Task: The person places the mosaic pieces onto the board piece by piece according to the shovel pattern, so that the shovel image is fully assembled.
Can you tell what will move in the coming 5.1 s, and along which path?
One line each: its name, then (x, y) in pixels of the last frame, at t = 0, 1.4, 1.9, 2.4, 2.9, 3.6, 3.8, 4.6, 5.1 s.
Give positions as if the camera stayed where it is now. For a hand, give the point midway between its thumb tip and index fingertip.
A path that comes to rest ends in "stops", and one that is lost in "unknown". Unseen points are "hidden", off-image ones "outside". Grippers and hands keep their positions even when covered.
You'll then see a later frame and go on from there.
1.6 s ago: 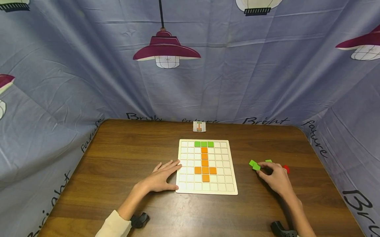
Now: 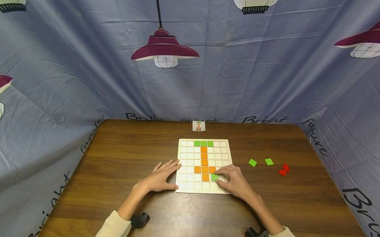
green square tile: (253, 163) (253, 163) (253, 163) (253, 163) (253, 162) (226, 169) (216, 173) (200, 178) (198, 177)
right hand: (219, 178) (226, 174) (255, 165) (258, 164) (258, 163) (230, 170) (220, 174) (203, 179) (202, 179)

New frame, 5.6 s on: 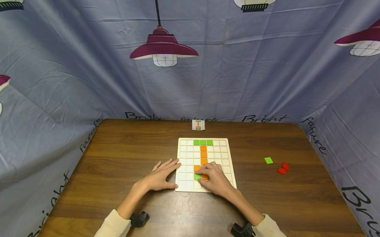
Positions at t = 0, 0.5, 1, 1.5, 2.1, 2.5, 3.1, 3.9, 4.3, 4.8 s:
green square tile: (268, 160) (268, 160) (268, 160) (268, 160) (269, 160) (268, 160) (244, 162) (208, 184) stops
right hand: (200, 178) (206, 174) (231, 162) (264, 158) (273, 161) (273, 161) (249, 163) (211, 186) stops

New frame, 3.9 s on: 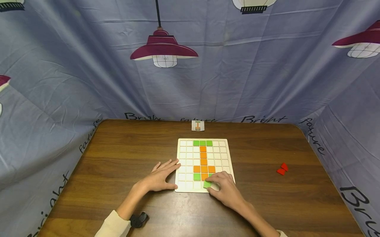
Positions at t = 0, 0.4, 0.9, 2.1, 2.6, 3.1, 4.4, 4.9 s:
red quarter-circle tile: (281, 172) (281, 172) (281, 172) (281, 172) (281, 172) (281, 172) (277, 171) (272, 171)
right hand: (211, 186) (210, 187) (209, 186) (240, 177) (273, 172) (287, 176) (282, 172) (276, 173)

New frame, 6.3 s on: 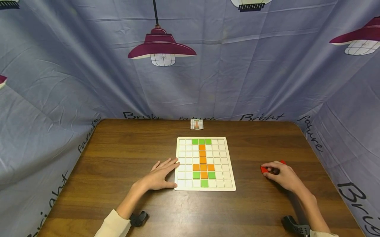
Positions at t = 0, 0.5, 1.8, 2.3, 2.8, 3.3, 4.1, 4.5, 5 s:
red quarter-circle tile: (264, 170) (253, 170) (215, 179) (214, 180) (213, 182) stops
right hand: (267, 171) (254, 171) (216, 180) (216, 182) (216, 183) (218, 184) (216, 185) (226, 180) (270, 169)

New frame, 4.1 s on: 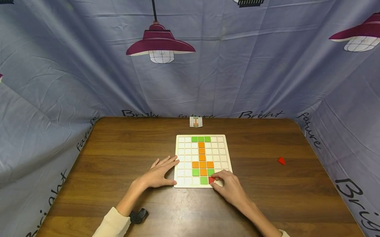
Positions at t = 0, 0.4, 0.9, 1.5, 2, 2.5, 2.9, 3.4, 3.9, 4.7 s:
red quarter-circle tile: (282, 161) (282, 161) (282, 161) (281, 160) (276, 157) (270, 157) (254, 157) (228, 162) (204, 173) (198, 180)
right hand: (215, 182) (225, 178) (268, 167) (287, 165) (280, 158) (275, 157) (260, 158) (233, 163) (208, 173) (201, 180)

